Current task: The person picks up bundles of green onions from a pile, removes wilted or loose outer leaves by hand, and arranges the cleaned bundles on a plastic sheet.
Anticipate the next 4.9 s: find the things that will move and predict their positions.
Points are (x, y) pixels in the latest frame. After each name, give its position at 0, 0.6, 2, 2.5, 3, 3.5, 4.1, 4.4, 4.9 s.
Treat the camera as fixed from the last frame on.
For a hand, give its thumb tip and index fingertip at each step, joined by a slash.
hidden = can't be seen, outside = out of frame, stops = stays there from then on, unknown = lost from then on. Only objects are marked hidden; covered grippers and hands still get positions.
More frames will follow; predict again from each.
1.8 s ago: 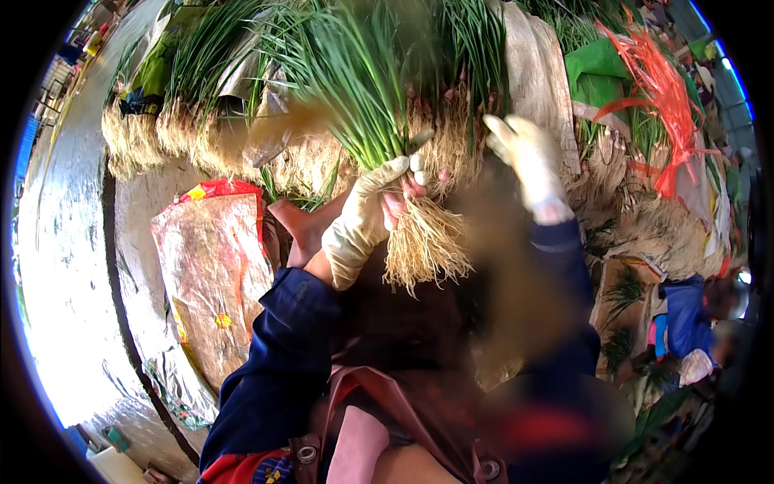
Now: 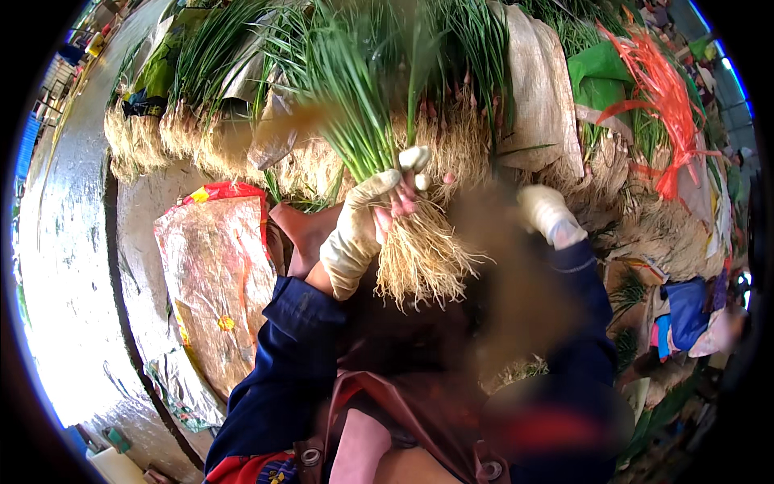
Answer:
thick bunch of green onions: (377, 157) (370, 158) (424, 231) (154, 300) (219, 314) (215, 310) stops
left hand: (395, 172)/(413, 147) (394, 175)/(419, 156) (488, 234)/(494, 220) (172, 319)/(172, 286) (244, 294)/(246, 288) (253, 322)/(245, 319) (276, 272)/(272, 264) (304, 222)/(297, 221) (253, 248)/(276, 229)
right hand: (502, 203)/(513, 199) (479, 119)/(491, 123) (531, 246)/(525, 207) (245, 318)/(235, 237) (275, 254)/(283, 223) (266, 260)/(275, 223) (429, 198)/(424, 166) (499, 208)/(491, 186) (298, 201)/(298, 209)

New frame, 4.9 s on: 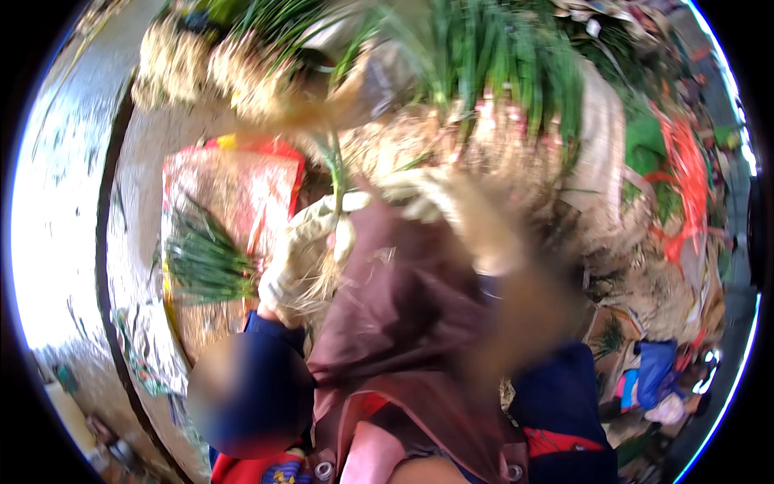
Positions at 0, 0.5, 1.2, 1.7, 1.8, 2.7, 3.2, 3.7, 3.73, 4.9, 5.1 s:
bundle of red plastic ties: (687, 175) (687, 175) (687, 175) (687, 175) (687, 175) (690, 192) (707, 245) (570, 428) (560, 430) hidden hidden
green and white woven sack: (645, 145) (645, 145) (645, 145) (645, 145) (645, 145) (645, 145) (645, 145) (645, 145) (645, 145) (659, 156) (687, 188)
small bunch of green onions: (337, 188) (514, 220) (525, 102) (446, 80) (445, 59) hidden hidden hidden hidden (658, 135) (648, 123)
loose pile of green onions: (508, 103) (508, 103) (508, 103) (490, 73) (486, 58) stops
left hand: (339, 212)/(365, 199) (516, 250)/(525, 261) (541, 128)/(546, 132) (489, 116)/(482, 92) (448, 87)/(443, 71) (535, 103)/(531, 94) (498, 101)/(498, 92) (554, 130)/(567, 137) (556, 131)/(568, 138) (674, 162)/(666, 162) (657, 135)/(651, 136)
right hand: (428, 177)/(404, 184) (525, 233)/(525, 236) (568, 152)/(564, 158) (512, 106)/(546, 101) (466, 80)/(511, 71) (676, 237)/(690, 257) (708, 306)/(708, 304) (530, 462)/(527, 462) (518, 461)/(515, 462) (659, 188)/(670, 183) (689, 203)/(682, 200)

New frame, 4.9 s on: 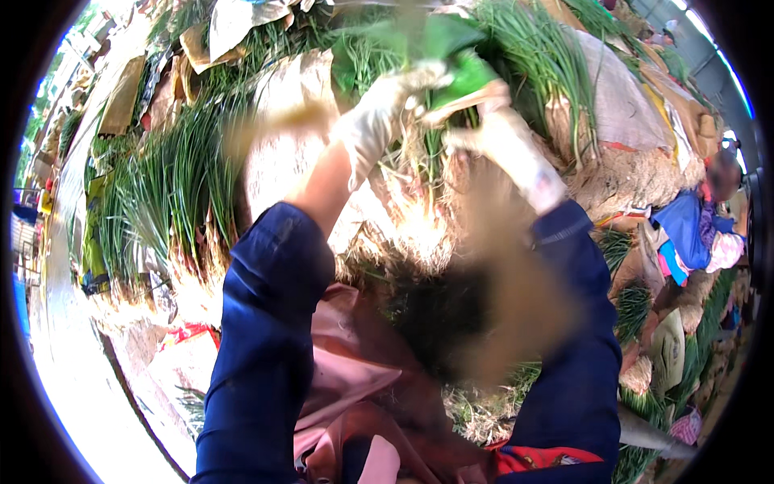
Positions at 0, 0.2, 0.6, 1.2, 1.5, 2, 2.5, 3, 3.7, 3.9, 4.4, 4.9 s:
green and white woven sack: (441, 67) (532, 50) (518, 21) (546, 23) (530, 88) stops
small bunch of green onions: (387, 60) (357, 68) (289, 114) (280, 146) (255, 173) (273, 166) (216, 237) (231, 290) (278, 301) (285, 305) (296, 335) (262, 293)
large heap of green onions: (423, 175) (423, 175) (400, 144) (338, 184) (329, 191) (320, 194) (252, 273) stops
left hand: (440, 62)/(445, 68) (373, 70)/(391, 67) (298, 138)/(317, 119) (263, 167)/(277, 148) (246, 200)/(259, 185) (284, 203)/(279, 176) (222, 245)/(235, 220) (255, 290)/(270, 279) (297, 319)/(310, 312) (306, 332)/(321, 322) (312, 365)/(334, 353) (287, 295)/(299, 287)
right hand: (476, 102)/(496, 72) (554, 63)/(543, 68) (523, 18)/(513, 9) (587, 80)/(594, 81) (504, 155)/(550, 128) (365, 175)/(355, 142) (380, 186)/(391, 162) (317, 268)/(324, 263) (313, 292)/(311, 297) (299, 295)/(299, 296) (394, 295)/(404, 293) (312, 303)/(325, 301)

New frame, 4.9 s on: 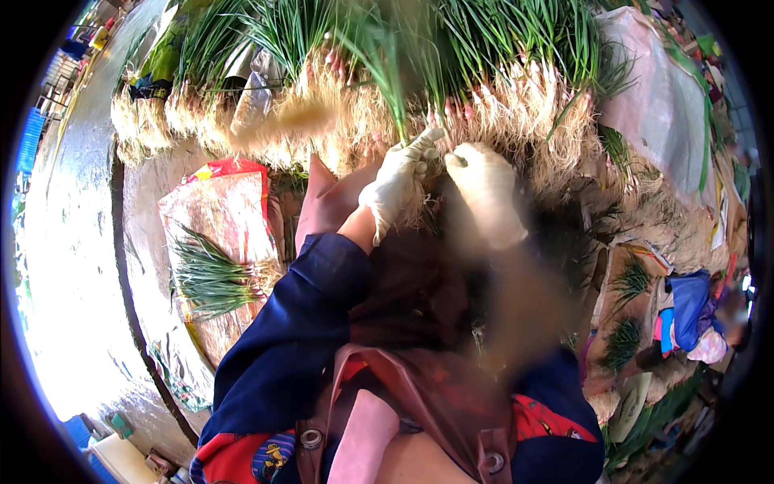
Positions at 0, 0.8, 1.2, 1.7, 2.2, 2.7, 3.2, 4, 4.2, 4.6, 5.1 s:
small bunch of green onions: (402, 127) (393, 143) (379, 132) (407, 97) (372, 114) (399, 134) (385, 112) (382, 138) (357, 123) (406, 124) (400, 130)
left hand: (434, 136)/(443, 137) (415, 155)/(431, 145) (399, 137)/(412, 132) (431, 114)/(429, 117) (404, 120)/(411, 119) (421, 149)/(439, 147) (421, 117)/(422, 120) (400, 149)/(419, 149) (385, 124)/(401, 127) (431, 131)/(435, 134) (437, 146)/(435, 148)
right hand: (450, 156)/(460, 161) (476, 196)/(488, 192) (461, 85)/(461, 95) (487, 181)/(487, 184) (420, 90)/(429, 97) (482, 154)/(489, 157) (444, 128)/(455, 141) (471, 192)/(484, 197) (456, 183)/(474, 188) (438, 157)/(449, 153) (428, 116)/(439, 120)

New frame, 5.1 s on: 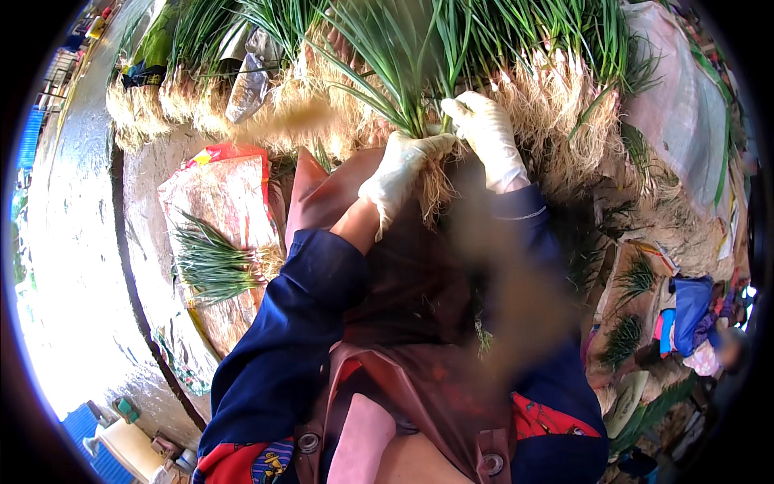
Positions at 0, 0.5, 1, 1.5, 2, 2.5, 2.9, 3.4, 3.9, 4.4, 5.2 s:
small bunch of green onions: (411, 119) (416, 124) (397, 124) (406, 121) (406, 124) (404, 126) (373, 114) (377, 130) (392, 135) (370, 122) (401, 124)
left hand: (451, 137)/(449, 140) (442, 139)/(455, 138) (418, 131)/(436, 132) (427, 130)/(435, 134) (438, 144)/(445, 140) (423, 142)/(444, 138) (381, 118)/(406, 108) (415, 148)/(417, 141) (415, 157)/(427, 141) (397, 135)/(404, 127) (432, 147)/(437, 137)
right hand: (442, 103)/(454, 107) (501, 180)/(512, 187) (488, 186)/(502, 189) (437, 151)/(449, 155) (463, 98)/(466, 106) (459, 103)/(451, 109) (469, 146)/(481, 140) (460, 108)/(453, 116) (491, 146)/(502, 137) (471, 121)/(483, 117) (460, 98)/(452, 92)

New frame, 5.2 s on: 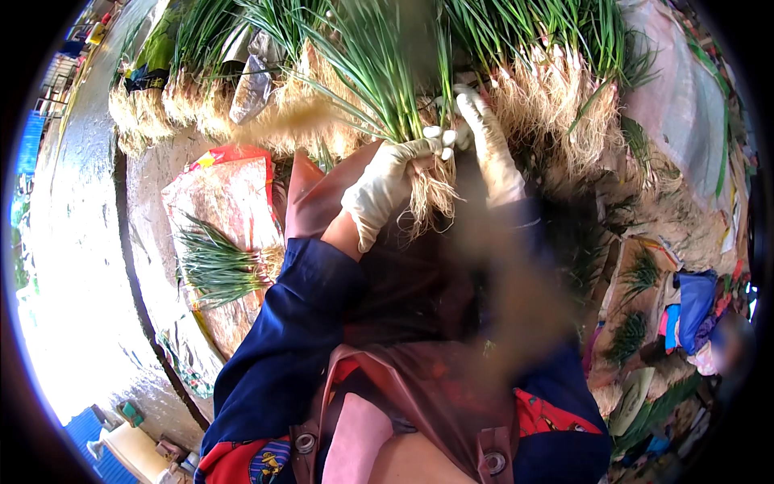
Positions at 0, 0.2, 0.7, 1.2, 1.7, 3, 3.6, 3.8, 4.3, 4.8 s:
small bunch of green onions: (405, 121) (414, 121) (412, 123) (407, 125) (362, 114) (395, 109) (403, 117) (398, 118) (390, 123) (399, 121)
left hand: (437, 143)/(441, 133) (436, 139)/(449, 128) (438, 144)/(442, 135) (423, 141)/(440, 133) (389, 126)/(398, 123) (426, 117)/(438, 113) (432, 134)/(445, 129) (429, 128)/(435, 130) (417, 141)/(430, 139) (430, 141)/(436, 141)
right hand: (463, 95)/(455, 90) (462, 118)/(440, 117) (441, 127)/(440, 131) (468, 119)/(469, 121) (459, 120)/(475, 127) (485, 110)/(497, 104) (451, 102)/(444, 126) (435, 98)/(425, 111) (510, 194)/(524, 186) (446, 148)/(453, 150)

